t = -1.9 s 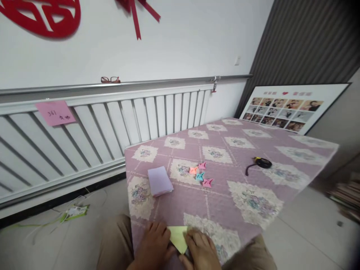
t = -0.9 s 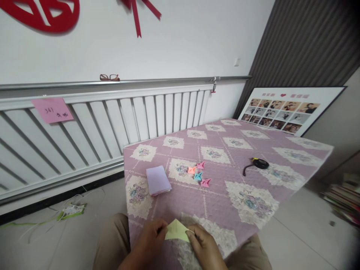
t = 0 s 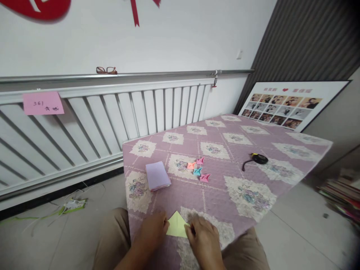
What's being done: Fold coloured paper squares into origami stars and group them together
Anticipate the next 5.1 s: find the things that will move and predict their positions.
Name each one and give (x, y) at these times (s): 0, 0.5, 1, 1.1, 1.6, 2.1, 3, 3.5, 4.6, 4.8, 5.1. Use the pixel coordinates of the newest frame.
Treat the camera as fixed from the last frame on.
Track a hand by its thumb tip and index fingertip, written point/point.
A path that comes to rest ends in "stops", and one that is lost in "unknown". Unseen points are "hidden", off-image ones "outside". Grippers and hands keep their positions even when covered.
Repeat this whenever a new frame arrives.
yellow origami paper: (177, 226) (177, 225) (177, 225) (177, 225) (177, 224) (178, 223) (176, 221) (176, 221) (179, 221) (178, 218) (175, 220)
left hand: (165, 222)/(165, 223) (169, 228)/(173, 231) (172, 238)/(173, 231) (172, 237)/(174, 231) (172, 236)/(173, 230) (170, 229)/(171, 232) (165, 222)/(166, 225) (164, 221)/(164, 224) (173, 230)/(176, 227) (174, 232)/(173, 231) (166, 233)/(170, 227)
right hand: (190, 225)/(191, 228) (186, 227)/(181, 225) (186, 235)/(180, 227) (186, 233)/(180, 227) (186, 235)/(182, 230) (186, 233)/(184, 230) (184, 224)/(188, 229) (185, 221)/(189, 229) (191, 223)/(187, 221) (185, 234)/(176, 226) (182, 237)/(174, 226)

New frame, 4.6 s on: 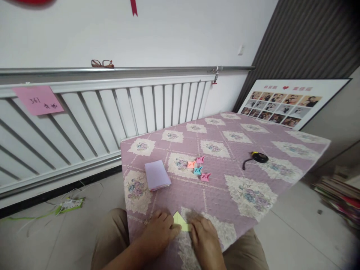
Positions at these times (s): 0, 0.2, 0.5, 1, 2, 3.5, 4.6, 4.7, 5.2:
yellow origami paper: (180, 222) (178, 219) (176, 220) (176, 222) (179, 219) (190, 240) (185, 226) stops
left hand: (174, 231)/(177, 228) (174, 233)/(174, 232) (167, 234)/(171, 228) (164, 230)/(165, 229) (177, 227)/(176, 226) (188, 231)/(184, 235) (189, 228)/(185, 231) stops
right hand: (192, 224)/(188, 222) (186, 235)/(177, 228) (183, 238)/(175, 227) (187, 233)/(182, 227) (186, 227)/(184, 229) (190, 227)/(192, 231) (189, 234)/(184, 230) (189, 232)/(184, 230) (189, 227)/(189, 232)

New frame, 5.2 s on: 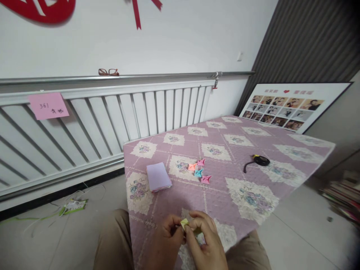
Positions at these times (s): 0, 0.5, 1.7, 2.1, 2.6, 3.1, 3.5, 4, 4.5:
yellow origami paper: (184, 225) (183, 224) (185, 225) (186, 230) (187, 239) (186, 242) (189, 233) stops
left hand: (186, 226)/(186, 228) (184, 227)/(186, 228) (185, 225)/(184, 232) (182, 226)/(181, 235) (186, 228)/(184, 232) (181, 224)/(184, 230) (193, 248)/(191, 233) (184, 237)/(186, 232) (184, 229)/(186, 237)
right hand: (188, 226)/(188, 230) (186, 230)/(181, 224) (186, 225)/(189, 237) (184, 225)/(188, 236) (186, 223)/(189, 236) (188, 223)/(190, 238) (193, 220)/(193, 233) stops

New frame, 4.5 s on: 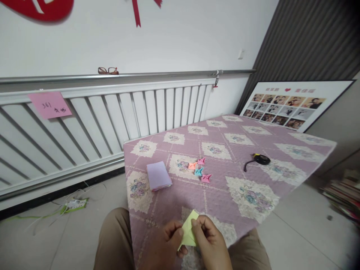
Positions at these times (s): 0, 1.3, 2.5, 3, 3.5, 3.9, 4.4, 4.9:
yellow origami paper: (189, 230) (189, 238) (187, 246) (186, 245) (186, 246) (184, 246) stops
right hand: (192, 218)/(193, 231) (190, 220)/(192, 233) (189, 222)/(188, 229) (190, 224)/(190, 232) (189, 226)/(188, 233) stops

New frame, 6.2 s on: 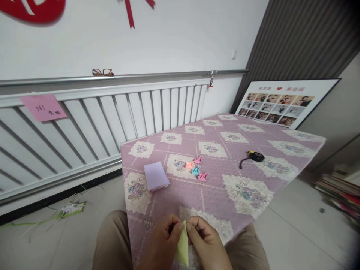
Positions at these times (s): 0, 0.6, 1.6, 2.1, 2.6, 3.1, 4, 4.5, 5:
yellow origami paper: (183, 245) (183, 246) (186, 234) (180, 227) (176, 212) (175, 213) (183, 224) (181, 225) (180, 229)
right hand: (186, 221)/(187, 233) (182, 225)/(188, 238) (188, 220)/(189, 230) (190, 223)/(193, 234) (184, 224)/(185, 237) (174, 232)/(176, 243) (188, 220)/(188, 231) (189, 225)/(187, 222) (188, 228)/(185, 228)

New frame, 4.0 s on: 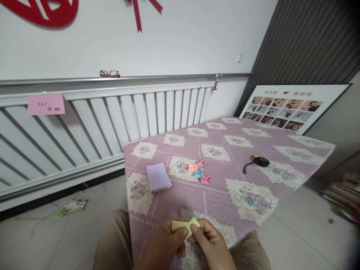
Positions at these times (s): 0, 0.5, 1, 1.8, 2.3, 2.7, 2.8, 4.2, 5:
right hand: (191, 222)/(191, 234) (192, 228)/(190, 225) (190, 231)/(188, 230) (192, 233)/(188, 242) (190, 226)/(191, 235) (192, 223)/(190, 236) (192, 223)/(191, 237) (194, 222)/(196, 236) (189, 224)/(190, 237)

